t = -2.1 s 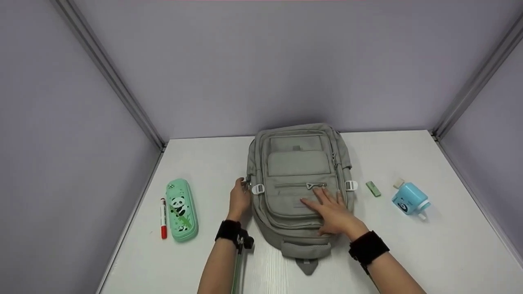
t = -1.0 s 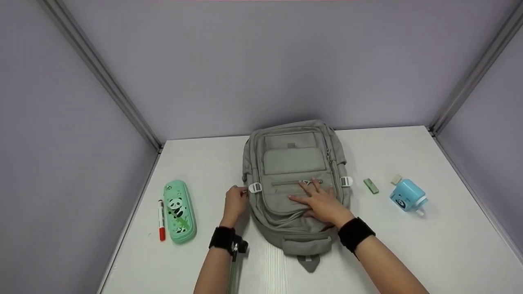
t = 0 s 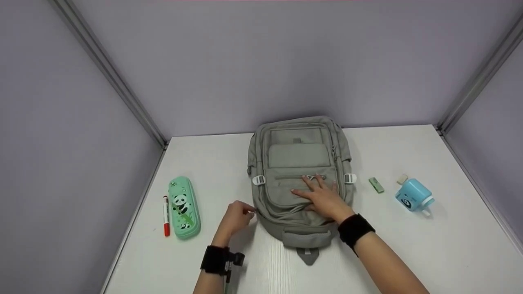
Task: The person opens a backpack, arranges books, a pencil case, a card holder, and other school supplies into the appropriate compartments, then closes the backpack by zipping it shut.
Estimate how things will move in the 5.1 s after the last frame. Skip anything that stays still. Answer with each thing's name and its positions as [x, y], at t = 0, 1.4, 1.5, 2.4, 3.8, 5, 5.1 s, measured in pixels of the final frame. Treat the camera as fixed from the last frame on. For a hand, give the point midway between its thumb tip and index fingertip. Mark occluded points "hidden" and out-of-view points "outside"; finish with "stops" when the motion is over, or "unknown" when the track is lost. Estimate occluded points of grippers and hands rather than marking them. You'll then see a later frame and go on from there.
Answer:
left hand: [254, 213] [273, 222] [273, 222] [272, 223] [297, 227] [302, 235] [302, 235]

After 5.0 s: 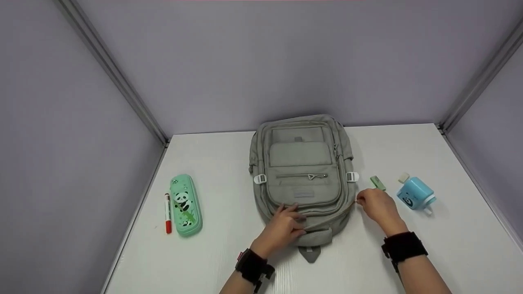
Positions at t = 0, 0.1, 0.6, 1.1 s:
right hand: [357, 201] [358, 199] [360, 186] [360, 173]

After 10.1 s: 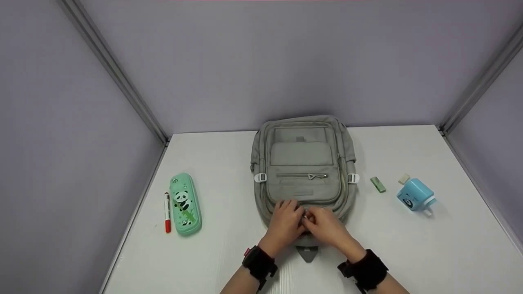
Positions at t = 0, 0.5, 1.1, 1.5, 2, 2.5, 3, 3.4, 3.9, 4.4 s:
left hand: [304, 218] [300, 217] [289, 214] [270, 210] [262, 205] [268, 210] [265, 209] [260, 200] [255, 184] [254, 172]
right hand: [303, 222] [310, 212] [315, 212] [316, 211] [318, 210] [303, 208] [299, 204] [300, 199] [304, 192] [305, 192]

